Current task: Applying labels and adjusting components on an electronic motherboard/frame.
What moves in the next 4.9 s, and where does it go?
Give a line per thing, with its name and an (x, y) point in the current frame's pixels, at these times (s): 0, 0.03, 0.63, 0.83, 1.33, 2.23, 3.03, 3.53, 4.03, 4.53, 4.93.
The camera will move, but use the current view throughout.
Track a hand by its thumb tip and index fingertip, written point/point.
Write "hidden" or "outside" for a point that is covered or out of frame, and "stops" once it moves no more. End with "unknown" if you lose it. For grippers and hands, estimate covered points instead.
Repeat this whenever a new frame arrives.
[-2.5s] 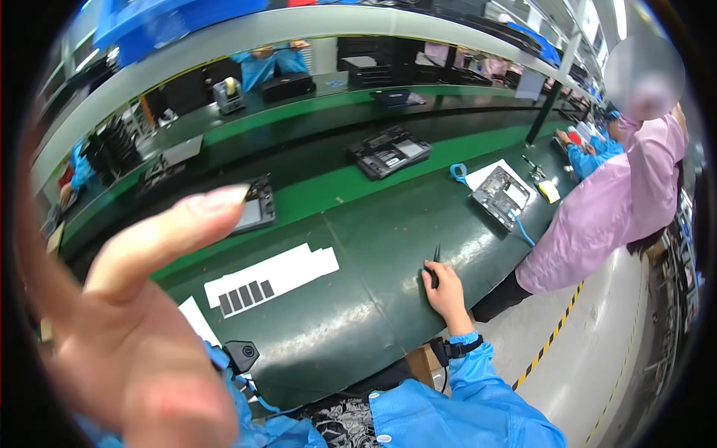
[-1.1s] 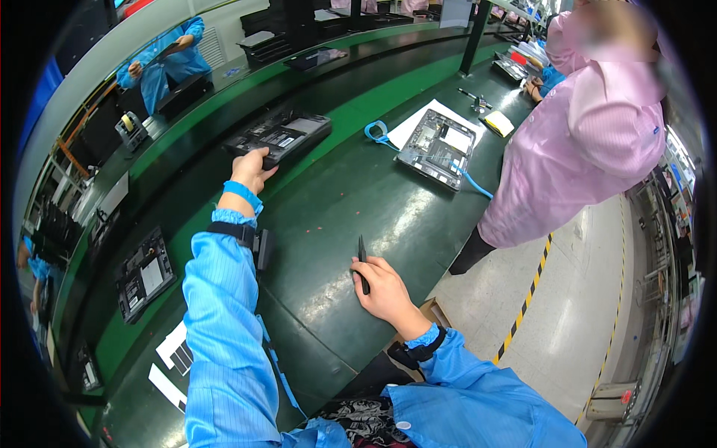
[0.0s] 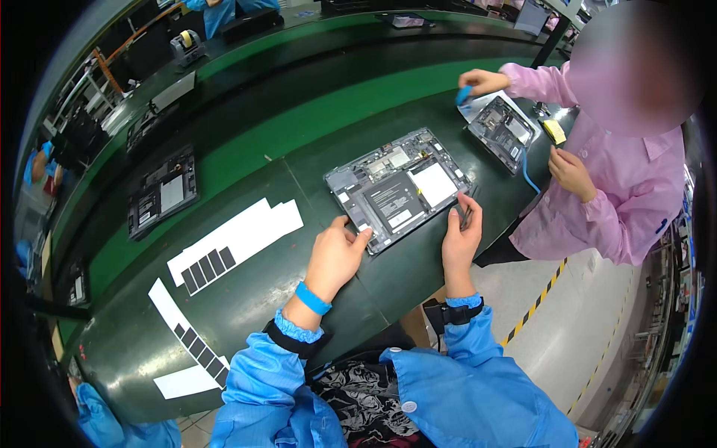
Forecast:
black tweezers: hidden hidden (448, 211) (445, 212) (380, 305) (381, 272) (304, 227) (298, 245) (323, 274) (326, 269) (346, 294)
blank white backing strip: (187, 382) (187, 382) (187, 382) (187, 382) (187, 382) (187, 382) (156, 380) (215, 241) (234, 239) (216, 200) (197, 343)
stack of white backing sheets: (230, 230) (230, 230) (230, 230) (230, 230) (230, 230) (230, 230) (230, 230) (230, 230) (269, 228) (244, 209) (199, 357)
white strip of black labels: (241, 249) (241, 249) (241, 249) (241, 249) (241, 249) (241, 249) (241, 249) (245, 259) (264, 275) (255, 274) (253, 273)
left hand: (367, 231)/(346, 222) (367, 233)/(346, 222) (282, 362)/(271, 342) (242, 370)/(215, 351) (244, 372)/(215, 354) (267, 381)/(235, 361) (147, 388)/(148, 388) (203, 227)/(196, 209) (238, 251)/(220, 234) (203, 216)/(193, 200) (213, 374)/(205, 363)
right hand: (456, 210)/(463, 196) (455, 210)/(463, 196) (438, 214)/(441, 200) (434, 214)/(438, 200) (375, 307)/(371, 299) (384, 305)/(371, 279) (295, 243)/(290, 220) (298, 253)/(292, 248) (325, 281)/(315, 272) (327, 276)/(318, 265) (327, 301)/(325, 274)

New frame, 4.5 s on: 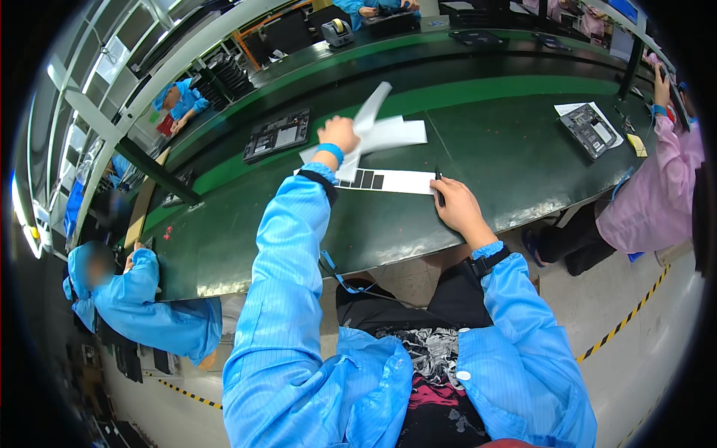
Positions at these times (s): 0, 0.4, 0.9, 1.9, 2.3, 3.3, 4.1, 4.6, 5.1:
black tweezers: (439, 188) (453, 193) hidden hidden hidden hidden hidden hidden hidden
open laptop chassis with battery: (501, 148) (501, 148) (501, 148) (501, 148) (501, 148) (526, 71) (493, 101) (481, 184) (459, 202)
blank white backing strip: (363, 129) (337, 178) (546, 276) (510, 325) (508, 320) hidden hidden hidden hidden
stack of white backing sheets: (387, 134) (348, 164) (548, 277) (511, 325) (509, 320) hidden hidden hidden hidden
left hand: (351, 135)/(345, 123) (339, 201)/(336, 193) (461, 306)/(456, 275) (440, 330)/(443, 319) (369, 235)/(367, 209) (375, 258)/(369, 229) (379, 244)/(374, 219) (470, 235)/(442, 205) (420, 250)/(397, 214)
right hand: (438, 194)/(434, 183) (438, 196)/(442, 173) (546, 279)/(549, 270) (500, 343)/(497, 344) (515, 317)/(512, 318) (507, 84)/(519, 73) (517, 121)/(511, 111) (523, 176)/(530, 161) (530, 197)/(530, 184)

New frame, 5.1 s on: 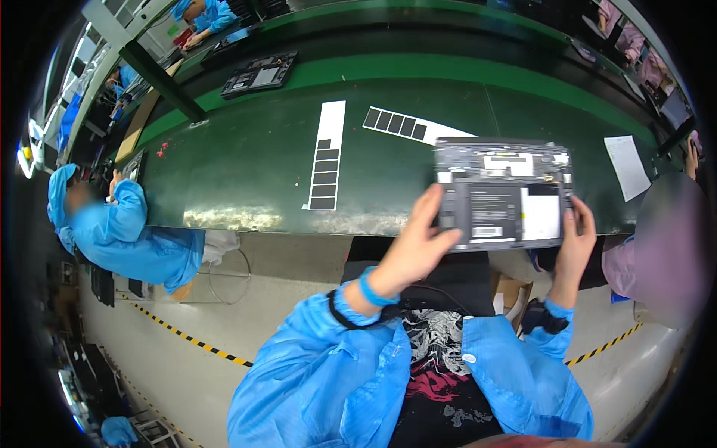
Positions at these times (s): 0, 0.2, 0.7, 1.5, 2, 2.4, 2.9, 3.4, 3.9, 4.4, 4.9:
black tweezers: hidden (521, 216) (512, 195) (462, 94) (455, 100) (451, 101) (457, 98) (495, 126) (490, 129) (486, 131) (485, 134)
open laptop chassis with battery: (503, 193) (449, 200) (447, 193) stops
white strip of black labels: (417, 129) (417, 129) (429, 124) (433, 114) stops
left hand: (455, 232)/(437, 186) (394, 219)/(383, 190) (431, 145)/(419, 127) (444, 140)/(428, 121) (442, 140)/(425, 120) (443, 141)/(426, 120) (444, 139)/(427, 120) (451, 125)/(438, 133) (447, 143)/(436, 147) stops
right hand: (568, 211)/(572, 198) (510, 218)/(514, 203) (508, 194)/(512, 179) (451, 86)/(450, 99) (447, 100)/(447, 104) (444, 101)/(444, 102) (447, 96)/(446, 96) (488, 121)/(483, 123) (482, 127)/(478, 128) (479, 129)/(475, 129) (478, 133)/(475, 134)

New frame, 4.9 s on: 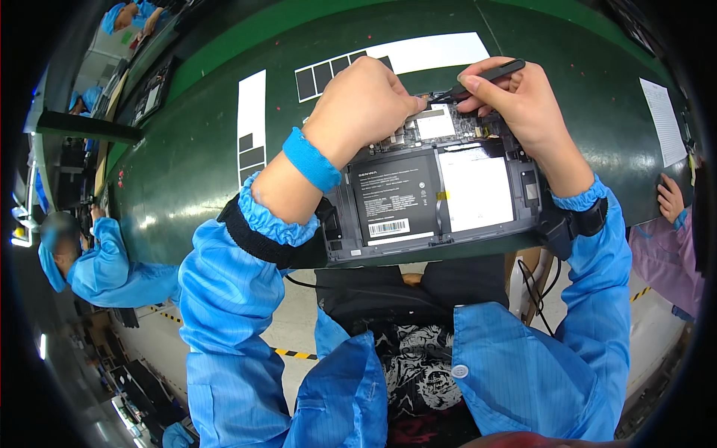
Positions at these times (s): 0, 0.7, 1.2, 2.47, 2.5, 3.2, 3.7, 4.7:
black tweezers: (482, 80) (452, 78) (537, 60) hidden hidden (298, 136) (300, 114) (439, 86)
open laptop chassis with battery: (431, 183) (431, 183) (431, 183) (444, 141) (448, 137) (418, 161) stops
white strip of black labels: (252, 134) (252, 134) (252, 134) (261, 142) (262, 139) (281, 175) stops
left hand: (419, 104)/(395, 113) (390, 107)/(365, 118) (401, 75)/(376, 83) (290, 175)/(276, 143) (290, 188)/(273, 153) (292, 180)/(268, 150) (295, 178)/(270, 149) (394, 202)/(391, 152)
right hand: (467, 79)/(464, 79) (432, 87)/(434, 95) (529, 55)/(517, 55) (556, 175)/(556, 154) (555, 173)/(556, 152) (272, 135)/(287, 120) (286, 121)/(298, 112) (424, 80)/(420, 82)

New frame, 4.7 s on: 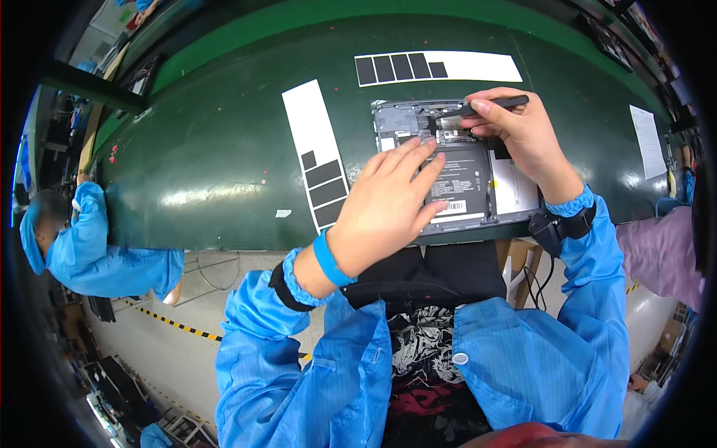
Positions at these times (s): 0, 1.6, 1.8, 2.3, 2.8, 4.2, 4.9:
black tweezers: (487, 106) (429, 98) (348, 119) (348, 114) (551, 96) (540, 112) (553, 149)
left hand: (438, 203)/(441, 157) (373, 169)/(342, 146) (343, 171)/(308, 147) (343, 169)/(309, 148) (380, 157)/(355, 123) (544, 196)/(528, 141) (422, 217)/(394, 179)
right hand: (479, 99)/(468, 100) (409, 101)/(408, 98) (334, 127)/(339, 120) (337, 121)/(342, 114) (545, 90)/(534, 88) (537, 109)/(529, 106) (555, 165)/(549, 145)

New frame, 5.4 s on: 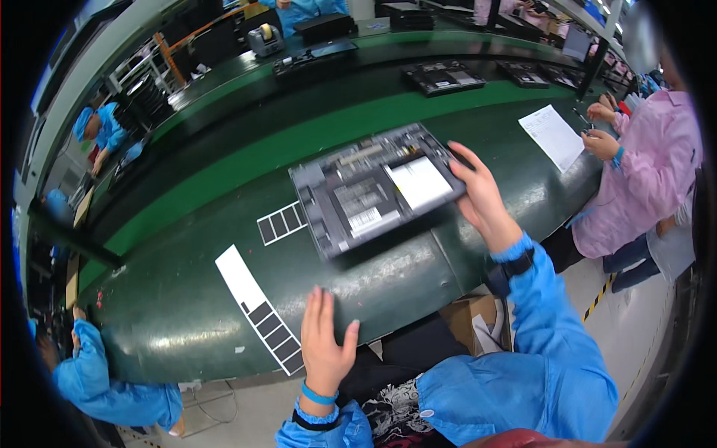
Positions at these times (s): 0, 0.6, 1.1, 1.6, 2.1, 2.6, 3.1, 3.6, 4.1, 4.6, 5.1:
black tweezers: hidden hidden (477, 79) (476, 102) (473, 140) (463, 212) (352, 168) (348, 175) (398, 138) (437, 186) (390, 191)
open laptop chassis with battery: (379, 188) (285, 137) stops
open laptop chassis with battery: (445, 76) (445, 76) (431, 77) (423, 82) (438, 107) (368, 290) (382, 274) stops
left hand: (354, 323)/(328, 293) (360, 336)/(344, 309) (358, 341)/(349, 322) (370, 333)/(358, 308) (367, 320)/(353, 296) (350, 321)/(312, 283) (346, 216)/(326, 201) (353, 222)/(330, 204) (363, 207)/(342, 193) (324, 203)/(312, 202) (354, 220)/(346, 223)
right hand: (452, 162)/(449, 144) (415, 82)/(414, 86) (467, 81)/(474, 79) (456, 79)/(461, 79) (498, 121)/(500, 108) (452, 207)/(451, 193) (343, 166)/(345, 173) (342, 174)/(343, 176) (388, 137)/(383, 138) (429, 183)/(427, 186) (388, 183)/(392, 173)

